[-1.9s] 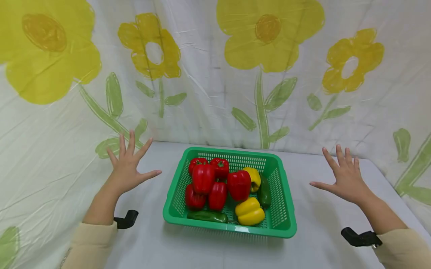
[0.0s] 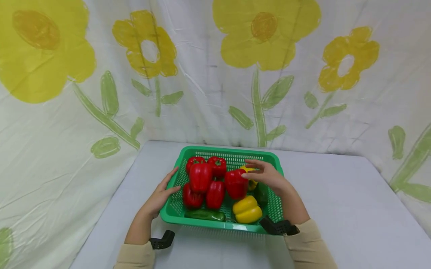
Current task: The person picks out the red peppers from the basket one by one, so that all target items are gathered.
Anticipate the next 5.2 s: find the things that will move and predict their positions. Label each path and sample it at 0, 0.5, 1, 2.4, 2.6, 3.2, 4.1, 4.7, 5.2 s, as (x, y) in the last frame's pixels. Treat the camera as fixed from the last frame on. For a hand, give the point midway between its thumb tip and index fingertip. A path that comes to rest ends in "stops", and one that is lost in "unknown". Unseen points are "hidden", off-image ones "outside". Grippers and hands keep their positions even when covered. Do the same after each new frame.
red bell pepper: (236, 184) (236, 183) (236, 183) (250, 183) (255, 184) (280, 189) (304, 182) (308, 176) (306, 175)
right hand: (241, 168) (235, 175) (231, 176) (244, 171) (250, 172) (274, 177) (305, 170) (307, 165) (307, 166)

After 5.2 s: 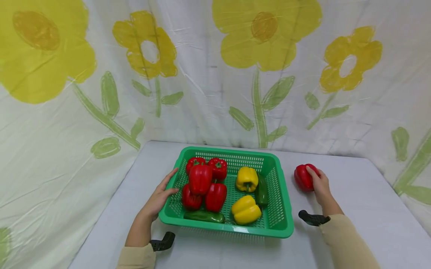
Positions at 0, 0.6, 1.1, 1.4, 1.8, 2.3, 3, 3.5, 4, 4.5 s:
right hand: (308, 167) (308, 167) (312, 161) (309, 155) unknown

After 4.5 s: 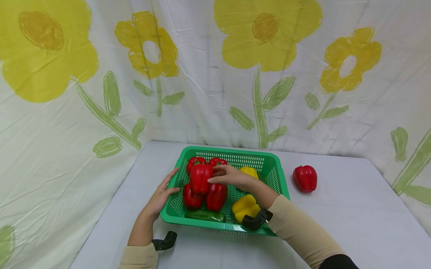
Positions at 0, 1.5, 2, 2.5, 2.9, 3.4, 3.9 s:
red bell pepper: (201, 179) (199, 179) (199, 180) (206, 181) (215, 181) (227, 183) (240, 185)
right hand: (208, 174) (198, 174) (198, 176) (204, 174) (213, 174) (223, 175) (237, 175)

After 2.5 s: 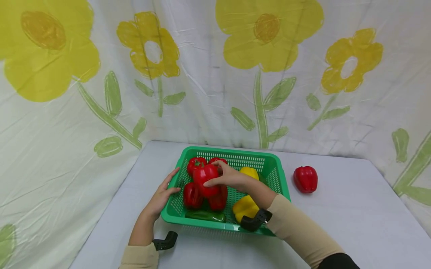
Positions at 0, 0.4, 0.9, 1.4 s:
red bell pepper: (207, 181) (215, 181) (228, 183) (241, 185)
right hand: (205, 174) (213, 174) (224, 175) (238, 175)

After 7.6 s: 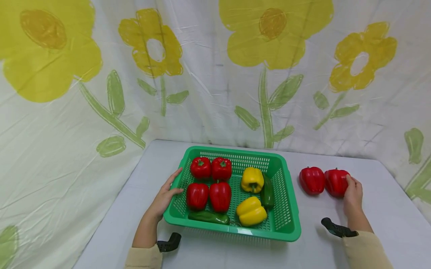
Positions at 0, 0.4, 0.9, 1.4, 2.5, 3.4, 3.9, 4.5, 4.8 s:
right hand: (348, 175) (354, 175) (356, 172) (327, 165) (260, 161) (226, 181) (221, 192) stops

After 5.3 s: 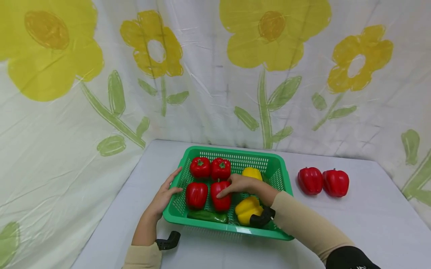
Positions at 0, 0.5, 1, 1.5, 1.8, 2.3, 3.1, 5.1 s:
red bell pepper: (221, 196) (225, 195) (231, 192) (243, 190) (249, 191) (258, 193) (276, 200) (324, 223)
right hand: (221, 194) (225, 193) (228, 189) (238, 183) (244, 182) (252, 184) (268, 185) (321, 205)

